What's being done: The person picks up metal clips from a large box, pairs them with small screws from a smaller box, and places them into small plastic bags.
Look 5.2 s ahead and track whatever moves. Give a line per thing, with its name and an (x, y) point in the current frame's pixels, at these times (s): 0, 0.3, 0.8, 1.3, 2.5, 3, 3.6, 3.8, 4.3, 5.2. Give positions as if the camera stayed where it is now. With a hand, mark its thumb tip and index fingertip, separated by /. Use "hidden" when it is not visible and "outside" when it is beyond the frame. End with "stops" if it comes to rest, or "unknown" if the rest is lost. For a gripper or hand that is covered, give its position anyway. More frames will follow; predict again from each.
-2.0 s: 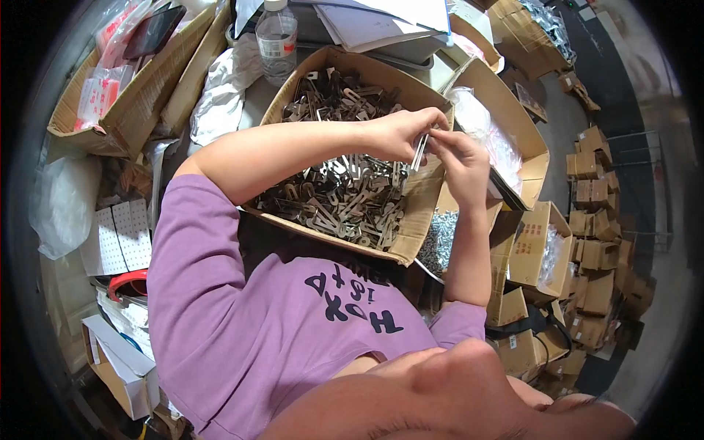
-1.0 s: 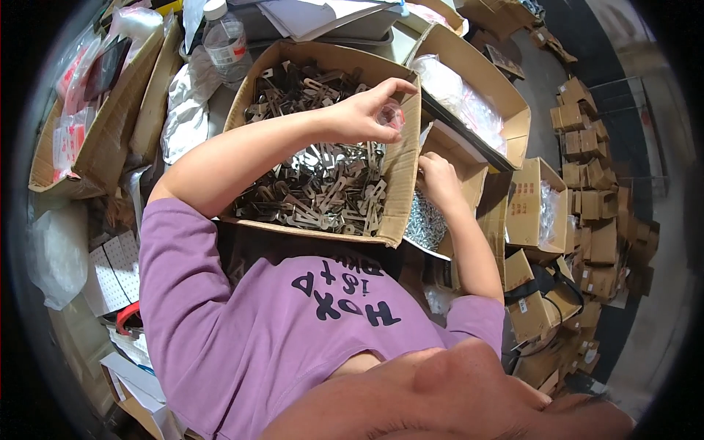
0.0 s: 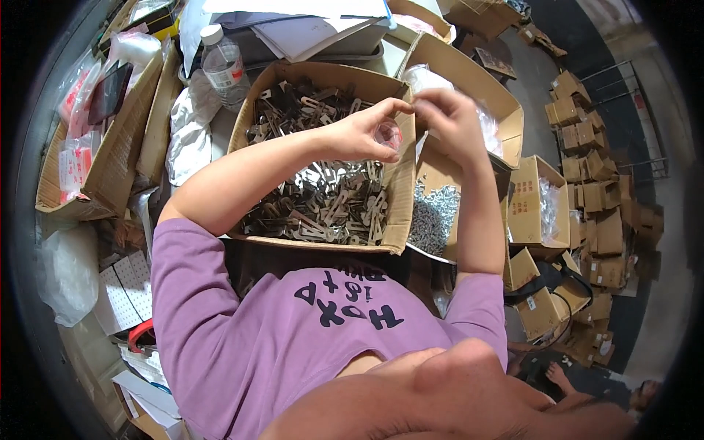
small clear zip bag: (386, 134) (378, 121) (382, 118) (376, 118) (388, 127) (385, 135) (567, 172) hidden hidden hidden
left hand: (398, 160)/(412, 115) (389, 141)/(402, 100) (394, 141)/(408, 98) (387, 139)/(399, 99) (393, 114)/(396, 109) (388, 113)/(389, 114) (399, 120)/(401, 105) (393, 122)/(396, 105) (395, 127)/(398, 109) (396, 130)/(398, 114)
right hand: (419, 109)/(415, 101) (407, 88)/(403, 85) (414, 87)/(414, 82) (406, 87)/(408, 86) (405, 125)/(411, 124) (404, 126)/(405, 123) (582, 177)/(577, 182) (508, 130)/(509, 127) (476, 116)/(475, 112) (486, 101)/(486, 100)

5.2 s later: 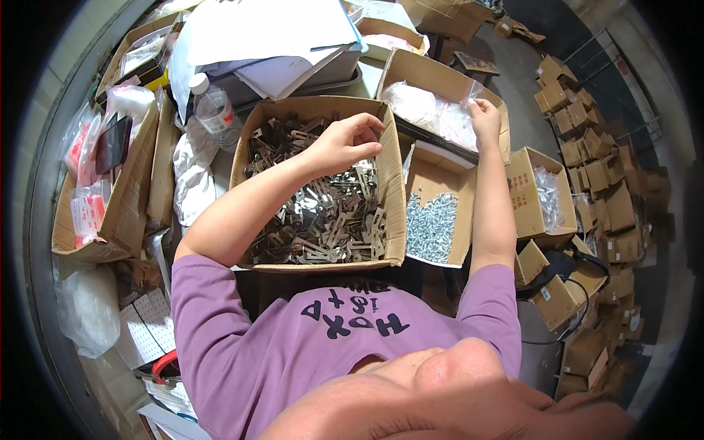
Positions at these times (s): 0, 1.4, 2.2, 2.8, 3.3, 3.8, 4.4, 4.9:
small clear zip bag: (470, 99) (365, 140) (364, 131) (314, 81) (323, 84) (317, 82) (358, 133) (362, 140)
flat metal clips: hidden hidden hidden (340, 156) hidden hidden (364, 113) hidden
left hand: (380, 148)/(381, 132) (372, 121)/(368, 126) (368, 140)/(371, 119) (332, 92)/(321, 77) (337, 93)/(326, 77) (335, 92)/(322, 75) (376, 151)/(377, 131) (380, 160)/(382, 134)
right hand: (467, 103)/(467, 102) (392, 136)/(394, 131) (376, 149)/(376, 131) (347, 163)/(345, 154) (345, 134)/(339, 132) (336, 134)/(334, 133) (373, 130)/(370, 121) (423, 191)/(415, 181)

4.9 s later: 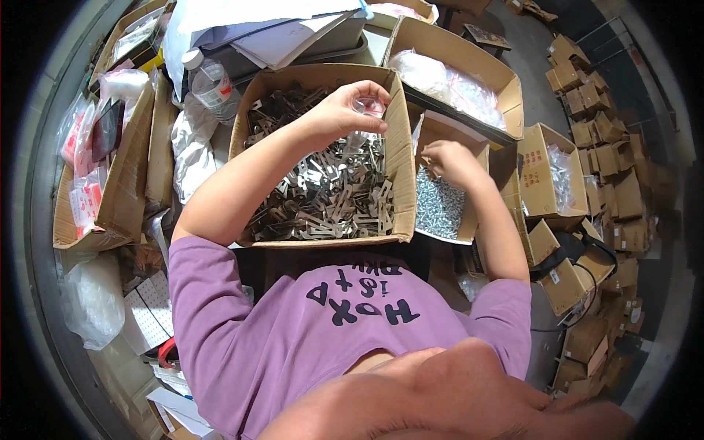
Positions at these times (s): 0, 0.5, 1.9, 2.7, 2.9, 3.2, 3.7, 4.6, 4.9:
small clear zip bag: (368, 109) (370, 114) (375, 119) (373, 119) (374, 117) (356, 97) (332, 98) (367, 161) (387, 214)
left hand: (387, 130)/(390, 103) (388, 136)/(391, 111) (391, 141)/(394, 114) (386, 138)/(393, 115) (384, 137)/(393, 113) (372, 116)/(377, 88) (346, 112)/(349, 87) (382, 184)/(385, 142) (399, 243)/(407, 199)
right hand: (433, 164)/(424, 153) (435, 166)/(436, 161) (399, 75)/(398, 69) (390, 134)/(389, 126) (411, 116)/(406, 108) (427, 114)/(425, 109) (390, 112)/(391, 108) (421, 98)/(422, 91) (396, 225)/(382, 202)

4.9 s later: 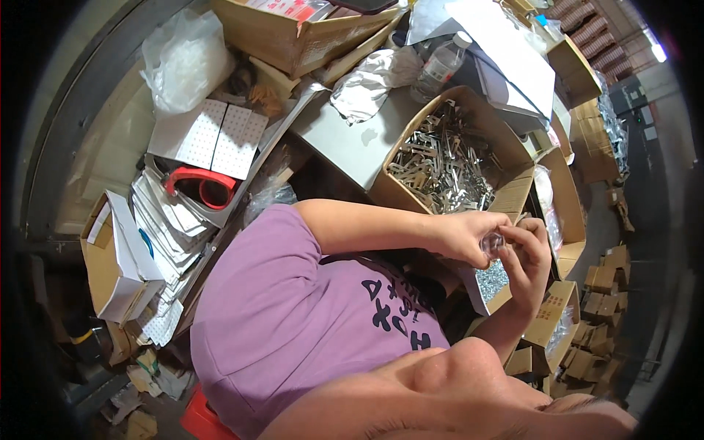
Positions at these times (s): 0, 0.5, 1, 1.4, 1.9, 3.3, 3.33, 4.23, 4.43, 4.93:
small clear zip bag: (492, 244) (484, 250) (500, 267) (545, 289) (572, 340) hidden hidden hidden hidden hidden
small clear zip bag: hidden hidden hidden hidden hidden (565, 224) (568, 224) (471, 219) (492, 232) (477, 234)
left hand: (487, 266)/(507, 245) (480, 248)/(486, 240) (498, 256)/(504, 254) (545, 276)/(542, 274) (492, 233)/(487, 223) (467, 247)/(473, 235) (466, 242)/(472, 229) (476, 219)/(472, 215) (479, 226)/(474, 225) (467, 244)/(486, 217)
right hand: (500, 252)/(506, 231) (482, 256)/(491, 249) (506, 267)/(512, 261) (548, 304)/(549, 302) (572, 334)/(570, 342) (569, 233)/(571, 231) (571, 235)/(572, 233) (507, 235)/(514, 228) (508, 251)/(514, 240) (473, 270)/(475, 248)

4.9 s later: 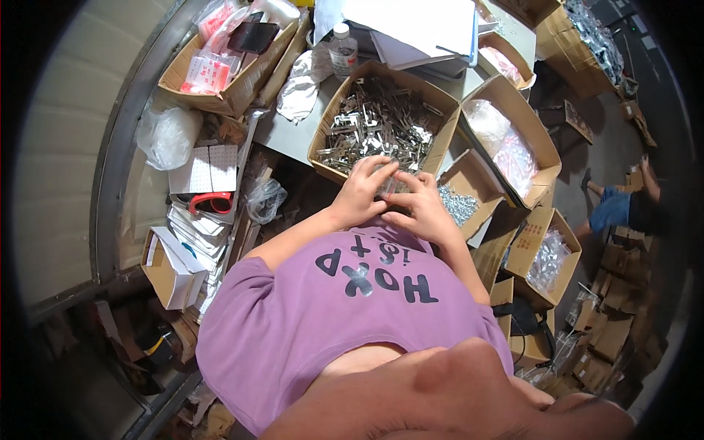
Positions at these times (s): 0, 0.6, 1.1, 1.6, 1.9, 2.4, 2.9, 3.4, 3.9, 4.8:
small clear zip bag: (391, 186) (356, 151) (382, 157) (397, 171) (396, 168) (402, 168) (412, 161) (417, 161) (416, 157) (417, 155)
flat metal clips: hidden (376, 122) (415, 129) hidden hidden hidden hidden hidden hidden hidden
left hand: (386, 195)/(395, 170) (366, 161)/(365, 146) (387, 172)/(392, 155) (396, 186)/(410, 169) (398, 182)/(412, 167) (402, 181)/(416, 166) (416, 177)/(428, 162) (419, 173)/(430, 158) stops
right hand: (391, 215)/(392, 198) (383, 123)/(382, 116) (426, 136)/(428, 130) (435, 177)/(435, 173) (455, 198)/(458, 195) (457, 192)/(460, 189) (472, 121)/(471, 117) (477, 121)/(477, 121) (476, 121)/(475, 124) (476, 121)/(480, 121)

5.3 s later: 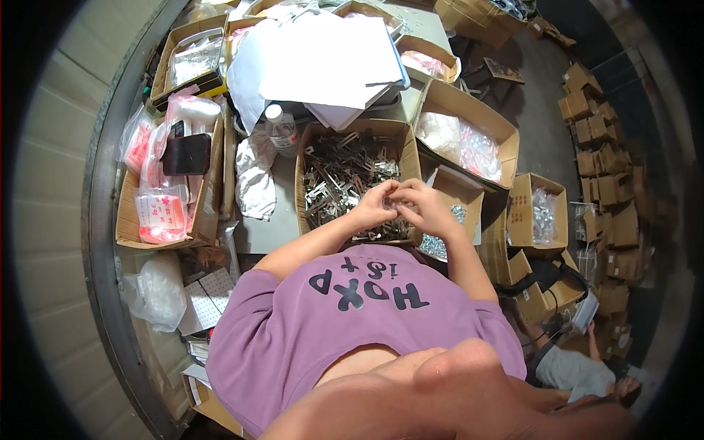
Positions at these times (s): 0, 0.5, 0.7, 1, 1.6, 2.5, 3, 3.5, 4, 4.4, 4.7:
small clear zip bag: (391, 202) (398, 211) (396, 213) (398, 226) (553, 202) hidden hidden hidden hidden hidden hidden
small clear zip bag: hidden hidden hidden hidden hidden (496, 155) (408, 188) (397, 192) (382, 199) (370, 205) (363, 202)
left hand: (398, 212)/(405, 191) (396, 207)/(397, 205) (396, 209)/(397, 208) (397, 215)/(396, 215) (401, 210)/(401, 203) (406, 216)/(406, 202) (397, 193)/(395, 193) (378, 182)/(381, 181) (374, 199)/(372, 195) (369, 212)/(372, 194) (367, 208)/(362, 190)
right hand: (400, 210)/(395, 202) (407, 215)/(413, 209) (404, 215)/(410, 208) (407, 226)/(411, 222) (546, 202)/(545, 208) (491, 154)/(497, 150) (428, 184)/(428, 180) (416, 197)/(418, 197) (394, 206)/(394, 196) (378, 225)/(374, 210) (376, 197)/(370, 191)

